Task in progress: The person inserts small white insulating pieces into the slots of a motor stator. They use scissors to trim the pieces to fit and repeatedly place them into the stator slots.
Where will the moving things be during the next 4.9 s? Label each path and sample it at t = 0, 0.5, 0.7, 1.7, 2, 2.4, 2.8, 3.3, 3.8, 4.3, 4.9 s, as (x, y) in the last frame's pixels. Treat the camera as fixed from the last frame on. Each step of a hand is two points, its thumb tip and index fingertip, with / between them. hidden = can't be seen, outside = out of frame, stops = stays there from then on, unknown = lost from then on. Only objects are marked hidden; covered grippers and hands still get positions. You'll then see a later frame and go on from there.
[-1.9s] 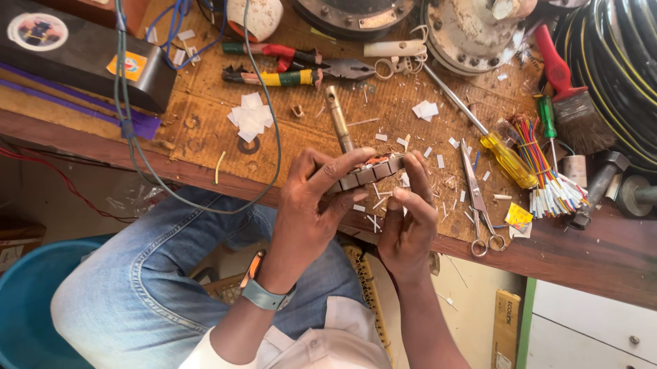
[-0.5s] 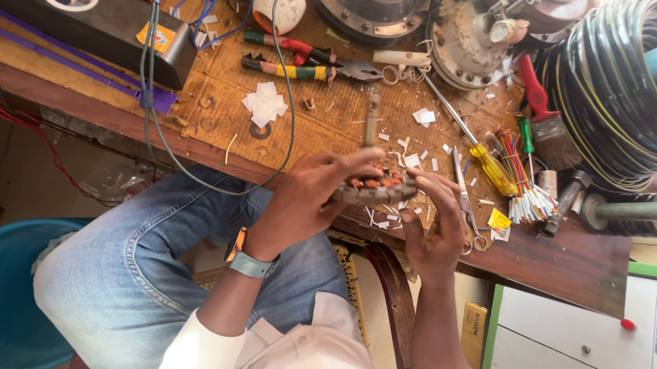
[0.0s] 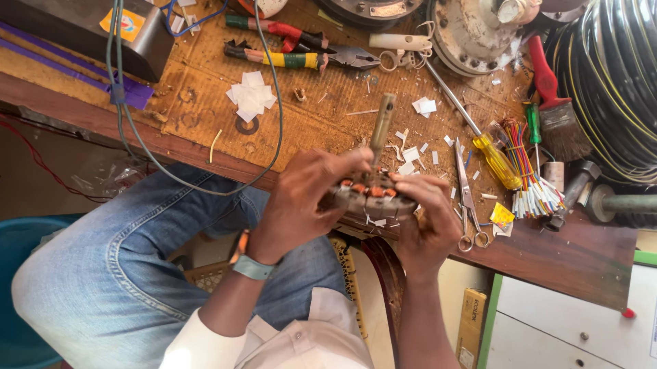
round motor stator with copper windings and shaft: (372, 196) (368, 151) (374, 149) (382, 150) (367, 138) (356, 152) (354, 154) (355, 165) (374, 189) (372, 166) (381, 137)
left hand: (347, 196)/(365, 150) (350, 162)/(359, 131) (356, 162)/(365, 130) (373, 150)/(383, 121) (347, 150)/(359, 112) (336, 172)/(350, 138) (335, 169)/(344, 163) (336, 173)/(355, 143) (345, 194)/(377, 173) (354, 174)/(373, 150) (381, 138)/(392, 103)
right hand: (394, 198)/(402, 186) (370, 186)/(395, 164) (390, 167)/(393, 158) (393, 164)/(396, 158) (386, 168)/(393, 146) (377, 174)/(379, 157) (376, 183)/(384, 170) (360, 181)/(367, 141) (387, 211)/(368, 157) (385, 186)/(378, 132) (429, 163)/(438, 152)

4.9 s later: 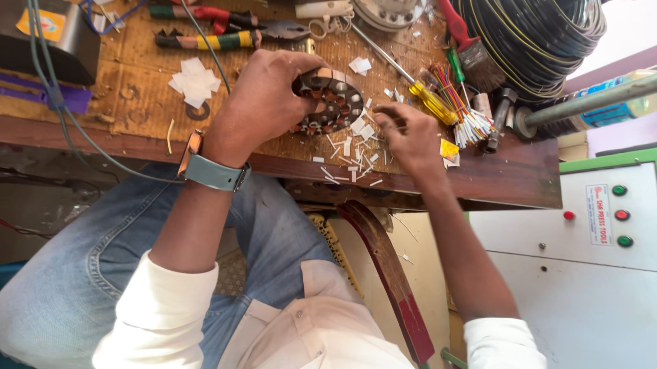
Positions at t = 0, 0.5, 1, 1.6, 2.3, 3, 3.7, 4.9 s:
round motor stator with copper windings and shaft: (324, 101) (313, 89) (298, 87) stops
steel scissors: (398, 100) (398, 100) (398, 100) (398, 100) (398, 100) (424, 143) (423, 168) (345, 229)
small white insulating paper piece: hidden hidden (357, 176) (338, 185) (330, 179) (279, 194) (332, 206) (333, 203)
left hand: (324, 102)/(326, 67) (317, 80)/(306, 14) (361, 180)/(357, 175) (337, 191)/(331, 183) (331, 196)/(337, 185) (272, 192)/(276, 190) (322, 201)/(327, 198) (328, 193)/(330, 194)
right hand: (375, 121)/(381, 111) (385, 115)/(386, 97) (362, 190)/(361, 174) (340, 192)/(350, 153) (329, 191)/(346, 164) (413, 185)/(428, 161) (422, 207)/(440, 168) (355, 308)/(327, 266)

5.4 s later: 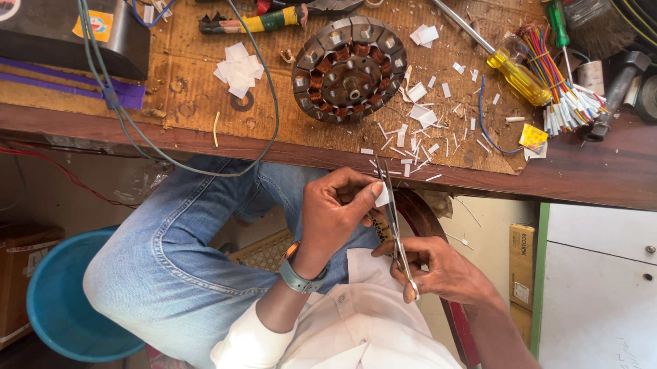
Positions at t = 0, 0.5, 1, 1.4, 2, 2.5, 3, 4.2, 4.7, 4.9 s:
steel scissors: (394, 228) (389, 227) (525, 181) (469, 170) (482, 198) (452, 168) (367, 221) (370, 218) (431, 178) (459, 160)
small white insulating paper piece: (382, 195) (373, 190) (365, 179) (392, 210) (401, 210) (373, 193) (349, 184) (348, 180) (338, 159) (354, 170)
left hand: (377, 186)/(378, 188) (368, 179)/(369, 181) (371, 184)/(376, 155) (391, 215)/(399, 181) (407, 217)/(400, 211) (368, 201)/(378, 178) (345, 174)/(345, 171) (343, 170)/(343, 170) (317, 155)/(326, 148) (341, 167)/(351, 150)
right hand: (398, 294)/(378, 261) (401, 284)/(386, 268) (448, 232)/(437, 185) (406, 211)/(410, 186) (401, 218)/(414, 199) (382, 212)/(392, 193) (381, 297)/(355, 249) (390, 274)/(381, 262) (419, 241)/(399, 209) (431, 232)/(407, 185)

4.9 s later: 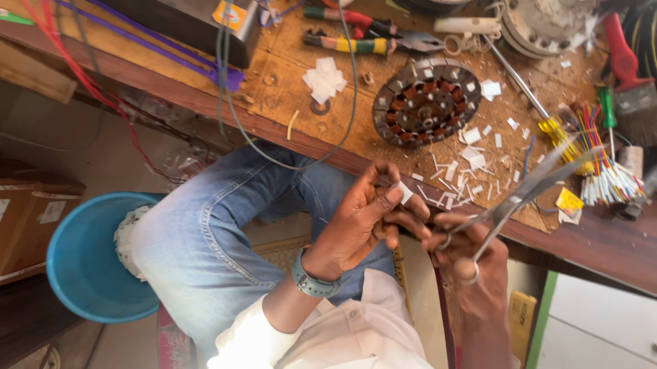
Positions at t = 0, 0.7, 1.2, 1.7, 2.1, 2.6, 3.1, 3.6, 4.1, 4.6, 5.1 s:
steel scissors: (510, 205) (545, 234) (452, 230) (413, 241) (411, 241) (528, 205) (529, 163) stops
small white insulating paper piece: (403, 193) (438, 226) (416, 208) (407, 199) (403, 197) (392, 175) (413, 198) (419, 210) (401, 205) (385, 185) (389, 193)
left hand: (394, 186)/(403, 175) (430, 232)/(437, 216) (408, 206)/(412, 200) (400, 195)/(402, 194) (395, 192)/(399, 194) (385, 177)/(390, 170) (404, 200)/(405, 198) (419, 213)/(418, 206) (401, 204)/(398, 205) (384, 187)/(383, 175) (394, 202)/(391, 193)
right hand: (462, 268)/(441, 220) (450, 232)/(467, 217) (412, 292)/(409, 245) (405, 310)/(401, 280) (410, 302)/(401, 286) (501, 255)/(507, 225) (487, 192)/(486, 166) (422, 212)/(424, 208) (412, 211)/(414, 201) (388, 184)/(384, 182) (393, 205)/(395, 180)

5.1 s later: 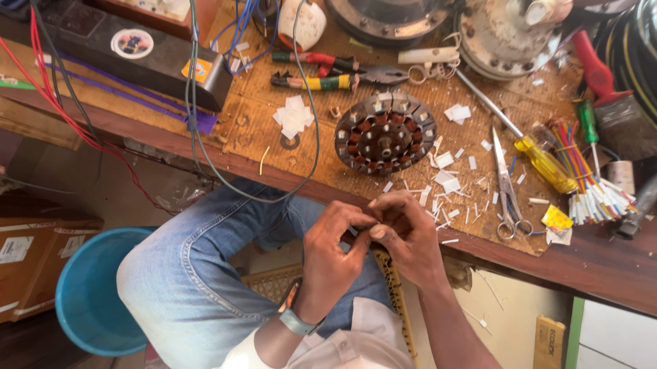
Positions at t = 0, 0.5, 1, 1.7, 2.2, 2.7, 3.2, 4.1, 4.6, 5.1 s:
round motor stator with copper windings and shaft: (385, 133) (385, 133) (385, 133) (385, 133) (385, 133) (385, 133) (385, 133) (395, 143) (403, 149) (407, 153)
small white insulating paper piece: (366, 220) (370, 228) (371, 238) (372, 241) (367, 233) (364, 244) (366, 263) (459, 187) (417, 150) (418, 164)
left hand: (372, 230)/(369, 220) (364, 229)/(365, 222) (374, 239)/(371, 232) (367, 240)/(362, 236) (368, 233)/(359, 233) (366, 256)/(364, 238) (355, 272)/(353, 269) (390, 148)/(389, 116) (400, 155)/(417, 126) (398, 161)/(418, 138)
right hand: (373, 232)/(376, 207) (373, 228)/(378, 220) (376, 242)/(382, 235) (375, 245)/(380, 234) (370, 228)/(375, 223) (372, 241)/(375, 234) (372, 258)/(374, 254) (464, 190)/(471, 183) (429, 157)/(429, 149) (443, 171)/(429, 158)

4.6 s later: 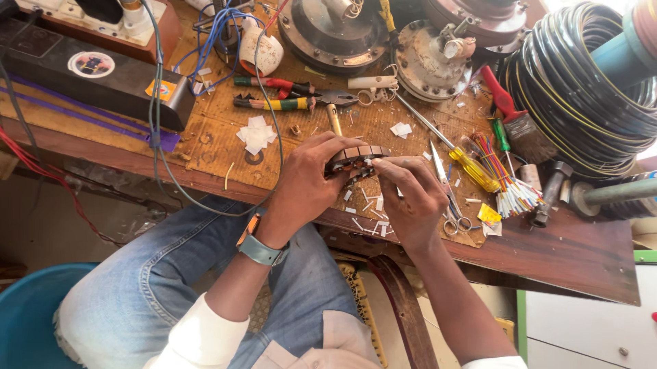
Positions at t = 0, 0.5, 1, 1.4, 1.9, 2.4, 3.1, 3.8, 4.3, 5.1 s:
round motor stator with copper windings and shaft: (356, 162) (361, 166) (361, 165) (362, 167) (362, 175) (358, 184) (353, 168) (367, 183) (354, 163) (347, 158)
small white insulating paper piece: (369, 162) (371, 174) (369, 171) (373, 175) (370, 180) hidden hidden hidden hidden hidden
left hand: (354, 167)/(367, 141) (353, 173)/(368, 152) (354, 174)/(368, 153) (358, 174)/(369, 154) (357, 181)/(372, 160) (343, 191)/(365, 167) (350, 165)/(354, 114) (355, 202)/(375, 155) (380, 230)/(356, 165) (341, 169)/(337, 116)
right hand: (379, 168)/(378, 160) (392, 180)/(379, 168) (387, 173)/(379, 164) (389, 179)/(383, 169) (387, 186)/(380, 179) (398, 190)/(405, 196) (410, 192)/(409, 189) (437, 223)/(438, 217) (379, 180)/(389, 179) (356, 179)/(364, 186)

